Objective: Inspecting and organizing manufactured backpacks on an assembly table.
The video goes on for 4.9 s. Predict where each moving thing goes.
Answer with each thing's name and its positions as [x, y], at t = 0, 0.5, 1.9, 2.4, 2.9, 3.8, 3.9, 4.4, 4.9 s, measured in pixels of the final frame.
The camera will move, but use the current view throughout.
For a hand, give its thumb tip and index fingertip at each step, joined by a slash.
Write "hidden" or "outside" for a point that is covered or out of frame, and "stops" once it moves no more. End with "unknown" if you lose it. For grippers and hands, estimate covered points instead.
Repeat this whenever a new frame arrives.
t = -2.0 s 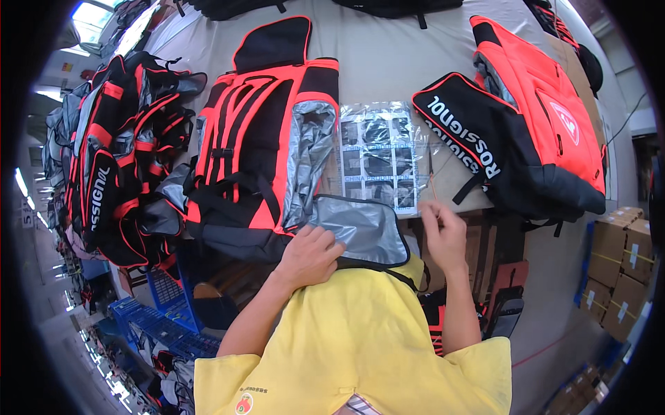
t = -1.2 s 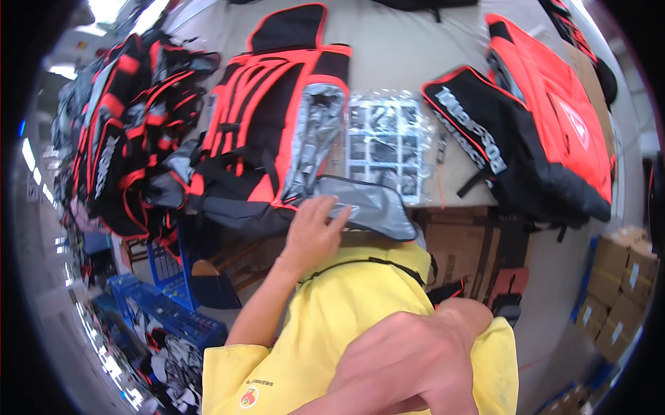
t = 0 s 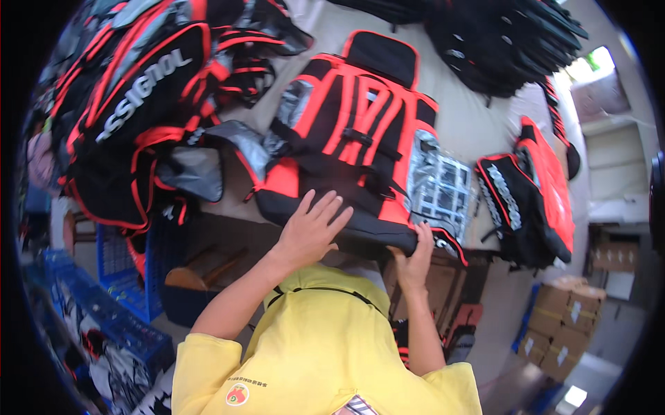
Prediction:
red and black Rossignol backpack: [355, 148] [352, 149] [363, 147] [353, 146] [357, 142] [429, 122] [411, 66] [372, 139] [369, 139]
left hand: [331, 246]/[344, 208] [337, 218]/[348, 209] [401, 174]/[390, 176] [388, 155]/[392, 154] [377, 224]/[384, 196] [419, 101]/[415, 89] outside [287, 236]/[277, 224] [295, 158]/[292, 145]
right hand: [391, 245]/[415, 228] [371, 269]/[390, 259] [409, 265]/[419, 272] [410, 288]/[423, 285] [465, 234]/[475, 229] [349, 244]/[387, 210] [391, 231]/[435, 182] [391, 241]/[402, 199] [436, 195]/[448, 179]

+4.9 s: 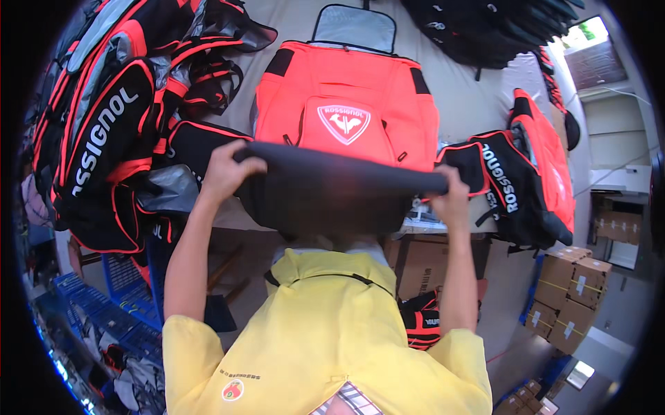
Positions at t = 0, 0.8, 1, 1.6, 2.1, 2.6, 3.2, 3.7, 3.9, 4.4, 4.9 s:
red and black Rossignol backpack: [346, 130] [345, 118] [344, 117] [337, 136] [334, 128] [338, 127] [350, 139] [346, 141] [339, 134] [344, 133] [330, 130]
left hand: [263, 168]/[260, 153] [275, 126]/[265, 131] [274, 130]/[263, 131] [260, 230]/[274, 216] [262, 226]/[268, 210] [292, 197]/[284, 169] [275, 188]/[273, 163] [344, 199]/[346, 178] [352, 225]/[350, 199] [353, 230]/[353, 210] [347, 215]/[341, 201]
right hand: [421, 187]/[433, 168] [386, 131]/[393, 133] [393, 137]/[403, 131] [421, 232]/[415, 212] [317, 126]/[329, 103] [324, 277]/[334, 260] [347, 299]/[357, 285] [356, 264]/[359, 256] [359, 196]/[358, 186] [347, 130]/[348, 129] [334, 168]/[336, 160]

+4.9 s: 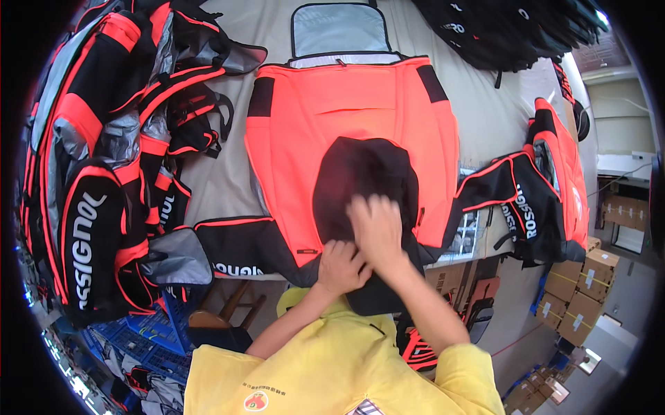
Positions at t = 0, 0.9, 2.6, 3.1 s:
red and black Rossignol backpack: [351, 168] [407, 158] [366, 172] [355, 161]
left hand: [372, 264]/[366, 250] [409, 320]/[401, 307] [297, 135]/[292, 108] [298, 118]/[293, 99]
right hand: [358, 216]/[360, 206] [430, 141]/[437, 127] [336, 91]/[337, 90] [356, 133]/[380, 109]

